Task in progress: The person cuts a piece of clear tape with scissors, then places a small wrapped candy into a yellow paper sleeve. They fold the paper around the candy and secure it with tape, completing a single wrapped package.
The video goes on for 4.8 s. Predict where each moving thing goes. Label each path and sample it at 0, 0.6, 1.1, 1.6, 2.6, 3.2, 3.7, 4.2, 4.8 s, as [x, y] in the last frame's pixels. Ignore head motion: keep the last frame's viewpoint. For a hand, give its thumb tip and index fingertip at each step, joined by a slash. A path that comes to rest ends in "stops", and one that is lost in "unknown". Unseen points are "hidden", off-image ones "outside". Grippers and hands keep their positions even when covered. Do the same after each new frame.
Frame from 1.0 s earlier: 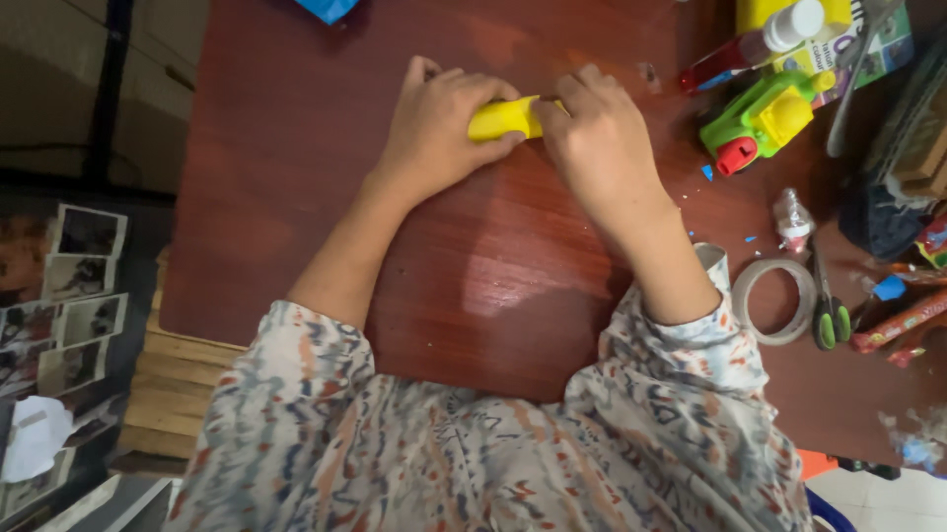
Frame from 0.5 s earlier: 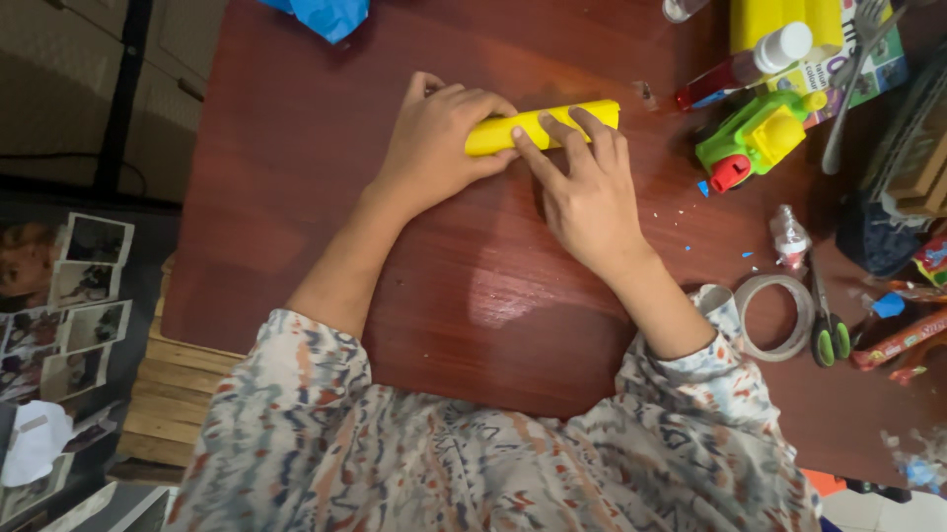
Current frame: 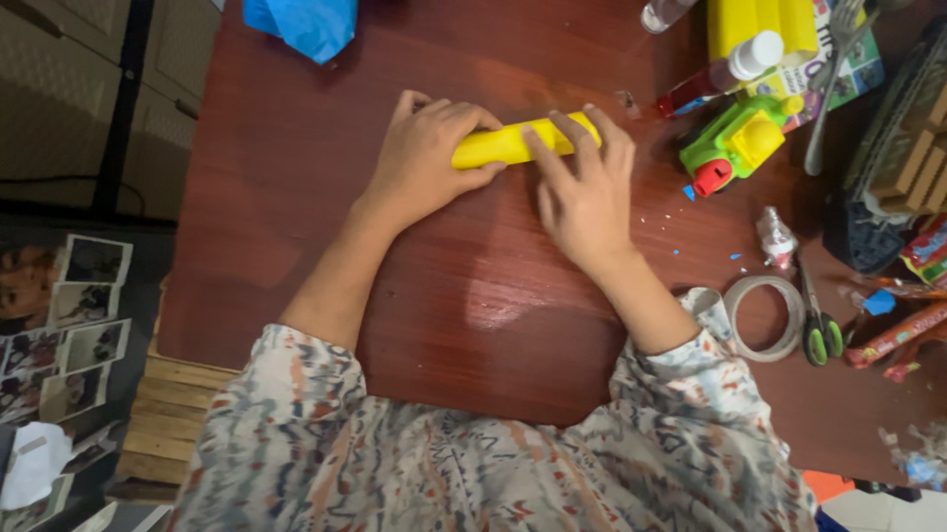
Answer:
yellow paper tube: [511, 143] [511, 141] [508, 128] [568, 160] [555, 162] [556, 132] [528, 150] [522, 154] [397, 60]
left hand: [500, 167]/[489, 136] [498, 163]/[488, 135] [492, 158]/[488, 107] [525, 176]/[529, 122] [517, 187]/[521, 138] [523, 206]/[537, 124] [522, 185]/[550, 116] [522, 173]/[525, 110] [338, 36]/[396, 26]
right hand: [549, 180]/[531, 137] [530, 187]/[498, 133] [537, 166]/[542, 111] [522, 168]/[561, 118] [511, 175]/[547, 127] [593, 100]/[552, 99] [558, 116]/[518, 118] [545, 126]/[513, 115] [555, 121]/[553, 92]

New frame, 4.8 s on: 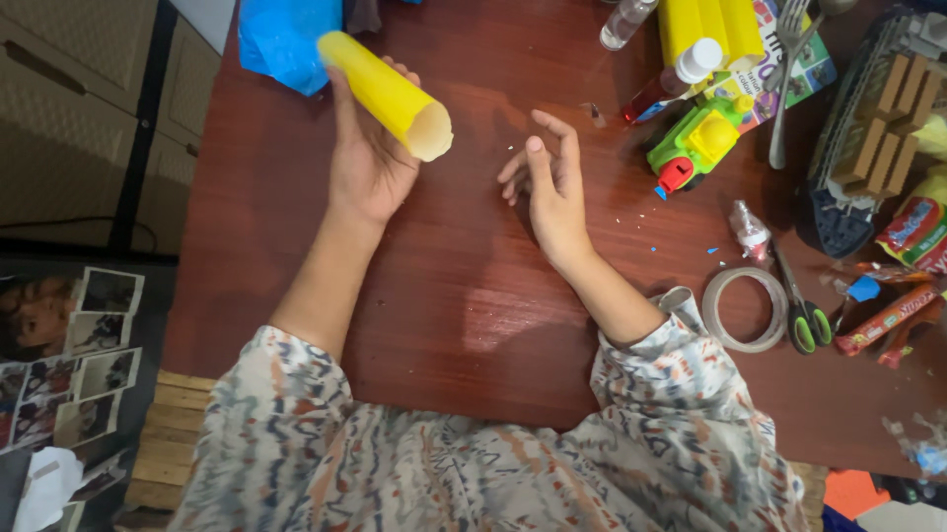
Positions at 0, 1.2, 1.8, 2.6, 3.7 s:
yellow paper tube: [385, 95] [479, 113] [485, 126] [492, 175] [470, 195]
left hand: [330, 77]/[382, 65] [491, 157]/[466, 90] [490, 165]/[477, 111] [497, 158]/[514, 163] [472, 137]/[467, 132]
right hand: [535, 141]/[533, 114] [514, 162]/[542, 115] [491, 145]/[510, 67] [492, 130]/[477, 124] [485, 136]/[472, 157]

